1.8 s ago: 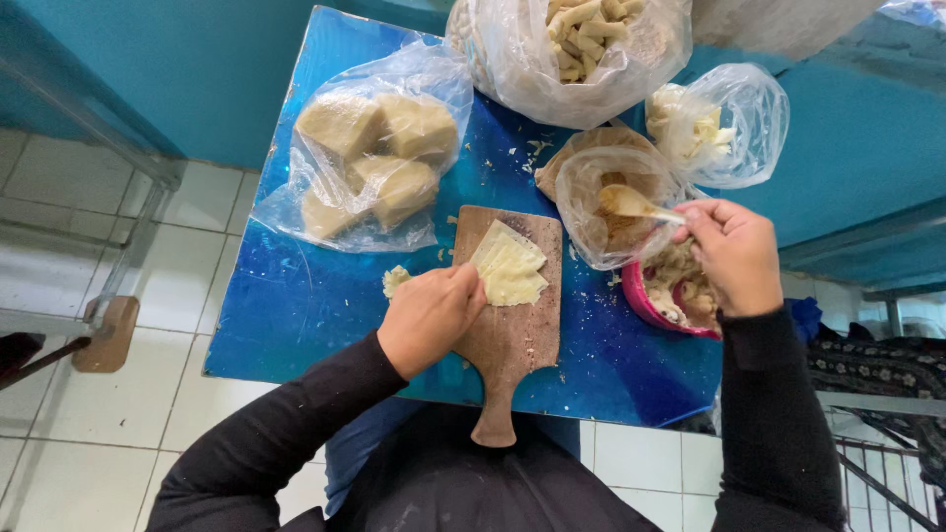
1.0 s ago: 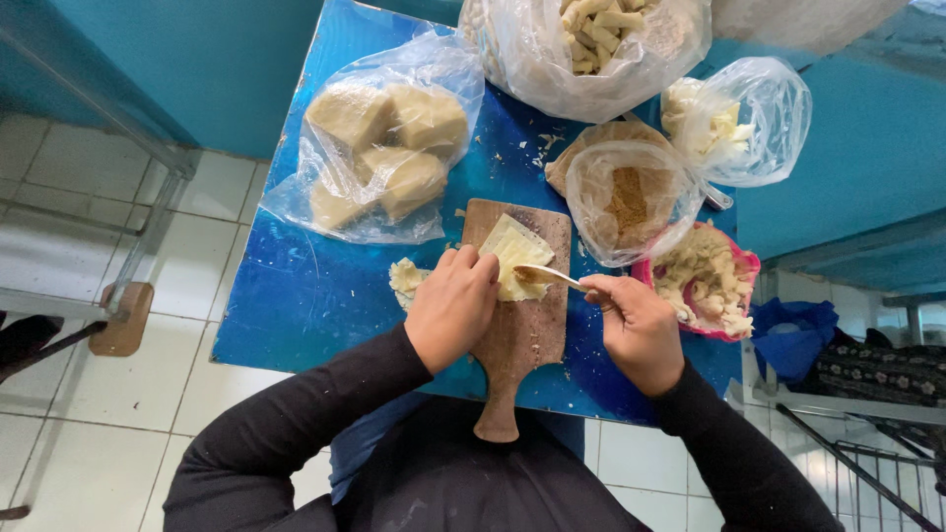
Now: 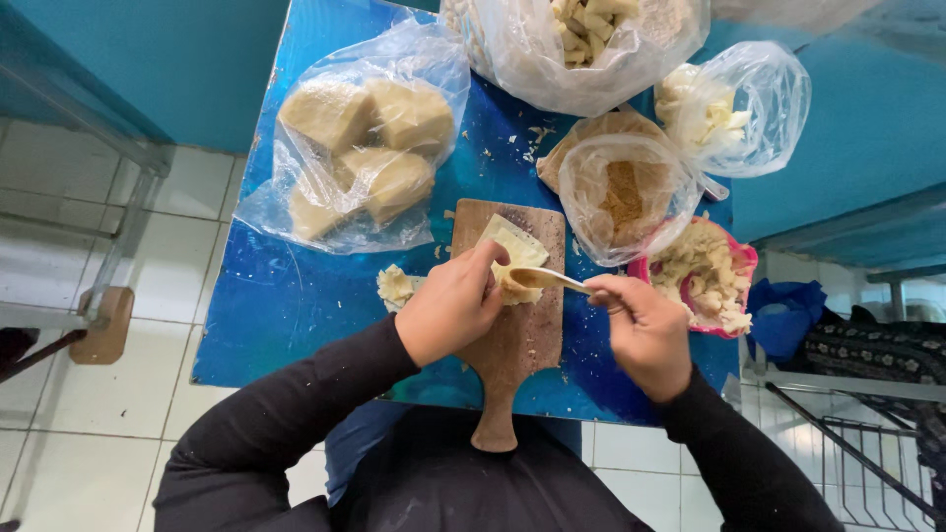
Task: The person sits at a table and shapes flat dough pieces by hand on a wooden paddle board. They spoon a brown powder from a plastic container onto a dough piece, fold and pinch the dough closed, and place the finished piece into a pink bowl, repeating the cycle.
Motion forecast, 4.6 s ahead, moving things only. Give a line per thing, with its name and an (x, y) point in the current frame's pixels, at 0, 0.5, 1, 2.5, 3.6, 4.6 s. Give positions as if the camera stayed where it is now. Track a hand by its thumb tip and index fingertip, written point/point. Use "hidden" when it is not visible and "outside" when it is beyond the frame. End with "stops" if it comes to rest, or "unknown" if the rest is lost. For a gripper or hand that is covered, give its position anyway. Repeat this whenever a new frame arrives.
small cream plastic spoon: (550, 279) (642, 217) stops
left hand: (496, 288)/(502, 261) (510, 281)/(515, 255) (507, 291)/(519, 260) (508, 290)/(506, 285) (495, 295)/(504, 285) (489, 281)/(502, 270)
right hand: (609, 294)/(596, 280) (650, 244)/(649, 214) (537, 298)/(545, 291) (527, 295)/(527, 289) (535, 292)/(520, 276) (527, 280)/(518, 272)

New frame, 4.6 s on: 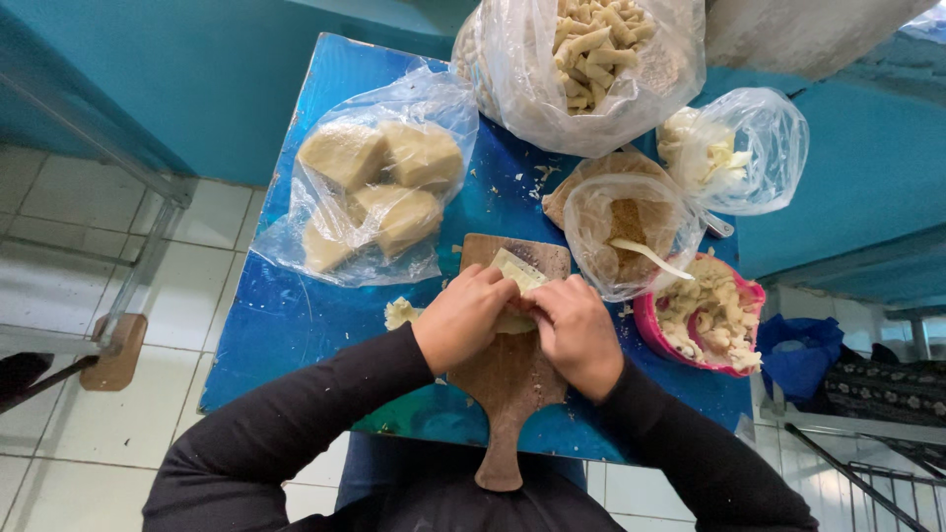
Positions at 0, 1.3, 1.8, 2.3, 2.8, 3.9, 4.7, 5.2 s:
small cream plastic spoon: (647, 254) (647, 254) (647, 254) (647, 254) (618, 249) (645, 234) (586, 283) (542, 308)
flat pale dough piece: (519, 281) (517, 273) (530, 269) (539, 259) outside hidden hidden hidden
left hand: (496, 313)/(509, 302) (492, 301)/(501, 294) (515, 291)/(527, 259) (536, 270)/(531, 247) (569, 73)/(596, 7) (497, 320)/(478, 308) (498, 317)/(494, 293) (500, 317)/(499, 289)
right hand: (533, 313)/(524, 304) (534, 308)/(518, 291) (545, 281)/(543, 259) (583, 257)/(580, 238) (614, 247)/(615, 232) (668, 223)/(670, 223) (630, 267)/(620, 271) (578, 338)/(559, 319)

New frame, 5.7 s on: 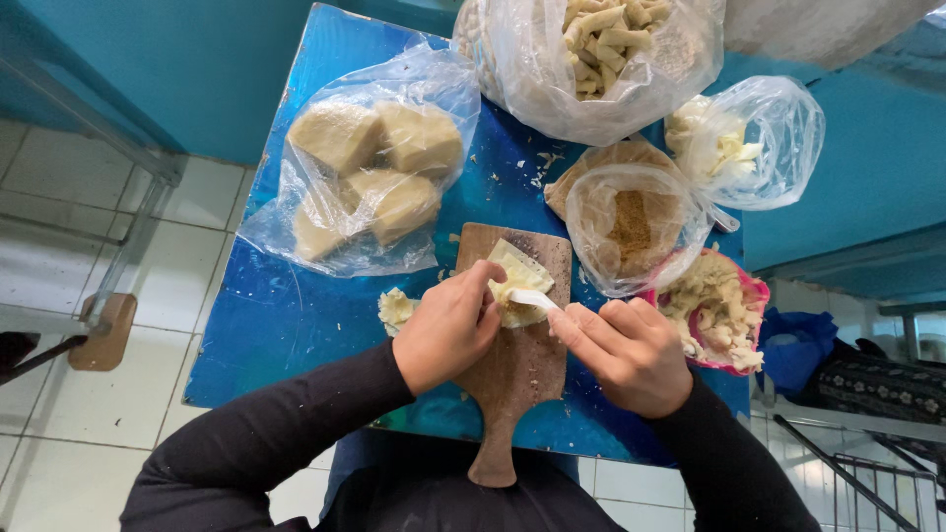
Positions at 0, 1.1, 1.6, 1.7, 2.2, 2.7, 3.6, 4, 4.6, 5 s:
small cream plastic spoon: (538, 300) (649, 221) stops
left hand: (494, 306)/(498, 277) (504, 305)/(510, 282) (507, 305)/(518, 281) (509, 306)/(519, 281) (503, 315)/(518, 299) (517, 330)/(510, 306) (494, 295)/(512, 281) (504, 294)/(505, 288) (495, 292)/(503, 284) (494, 290)/(497, 278)
right hand: (577, 342)/(551, 310) (663, 250)/(658, 226) (545, 309)/(552, 301) (545, 308)/(551, 304) (543, 306)/(547, 289) (538, 316)/(532, 302) (538, 299)/(524, 284) (531, 289)/(527, 283) (531, 289)/(528, 282) (530, 281)/(526, 273)

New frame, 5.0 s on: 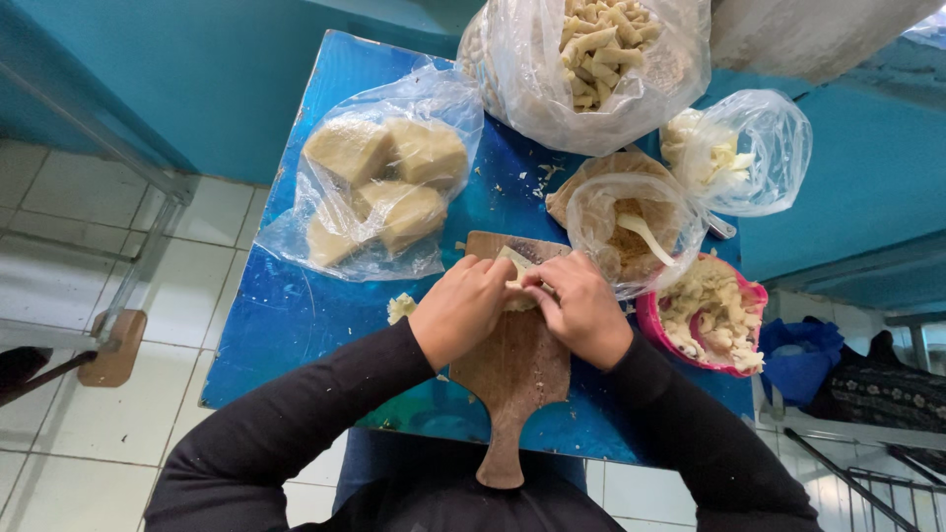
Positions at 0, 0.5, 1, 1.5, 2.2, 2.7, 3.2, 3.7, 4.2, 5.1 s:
small cream plastic spoon: (645, 235) (645, 235) (645, 235) (645, 235) (643, 211) (651, 218) (620, 250) (534, 330) (646, 224) (634, 236)
flat pale dough piece: (516, 272) (511, 263) (616, 133) hidden hidden hidden hidden hidden hidden hidden
flat pale dough piece: hidden (516, 286) (516, 286) (529, 282) (528, 318) (516, 324) stops
left hand: (499, 300)/(502, 288) (489, 277)/(491, 269) (500, 281)/(491, 273) (515, 263)/(520, 240) (504, 297)/(507, 276) (488, 318)/(491, 292) (481, 320)/(468, 314) (487, 320)/(477, 315) (498, 318)/(499, 298) (499, 329)/(509, 307)
right hand: (534, 291)/(529, 283) (543, 288)/(520, 271) (622, 166)/(635, 168) (656, 197)/(664, 193) (639, 213)/(644, 201) (673, 180)/(670, 183) (672, 231)/(659, 233) (563, 355)/(549, 350) (652, 238)/(650, 223) (544, 331)/(529, 312)

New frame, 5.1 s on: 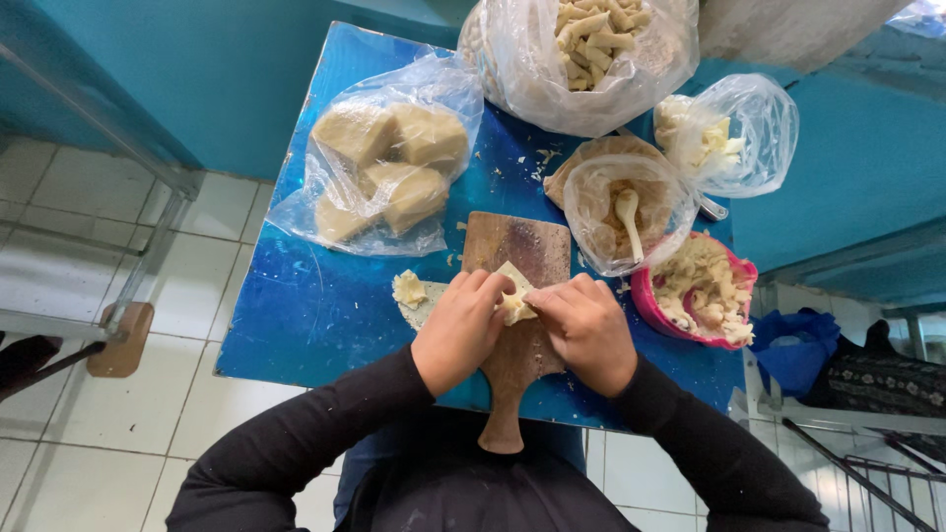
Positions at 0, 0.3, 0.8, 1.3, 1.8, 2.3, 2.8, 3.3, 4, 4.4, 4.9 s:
flat pale dough piece: (516, 296) (514, 294) (513, 292) (512, 289) (510, 286) (509, 284) (512, 282) (509, 286) (516, 281) (591, 139) hidden
left hand: (500, 314)/(509, 291) (499, 317)/(509, 298) (492, 324)/(502, 314) (495, 317)/(497, 308) (487, 304)/(499, 300) (495, 294)/(495, 287) (485, 303)/(497, 296) (487, 306)/(496, 294) (503, 293)/(511, 271) (572, 146)/(571, 123) (500, 251)/(488, 241)
right hand: (543, 316)/(529, 296) (532, 316)/(530, 289) (520, 318)/(526, 308) (525, 306)/(526, 300) (524, 302)/(524, 295) (521, 296)/(529, 292) (526, 300)/(526, 293) (522, 302)/(526, 295) (535, 285)/(535, 264) (569, 293)/(559, 277) (569, 283)/(559, 260)

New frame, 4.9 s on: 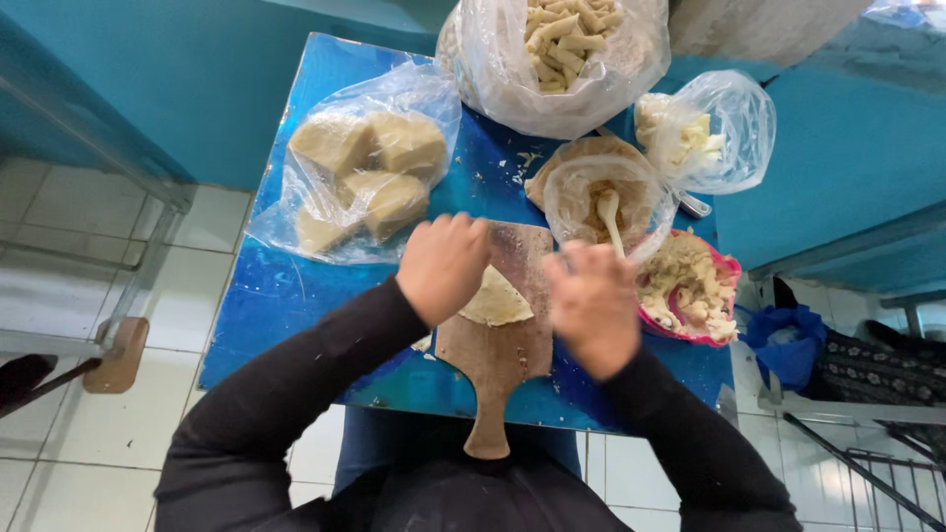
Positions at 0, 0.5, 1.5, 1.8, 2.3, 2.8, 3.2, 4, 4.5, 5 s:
small cream plastic spoon: (610, 220) (614, 220) (637, 203) (642, 204) (634, 212) (648, 212) (543, 285) (613, 224) stops
left hand: (489, 255)/(476, 245) (481, 309)/(458, 292) (489, 303)/(479, 285) (488, 302)/(476, 284) (487, 302)/(476, 284) (484, 299)/(477, 281) (478, 303)/(476, 280) (493, 303)/(491, 278) (491, 310)/(496, 283) (485, 315)/(499, 297)
right hand: (558, 284)/(547, 262) (622, 270)/(618, 249) (666, 181)/(659, 186) (684, 185)/(674, 190) (666, 191)/(660, 197) (697, 194)/(685, 197) (583, 273)/(574, 274) (605, 259)/(606, 232) (521, 316)/(531, 305) (518, 317)/(524, 296)

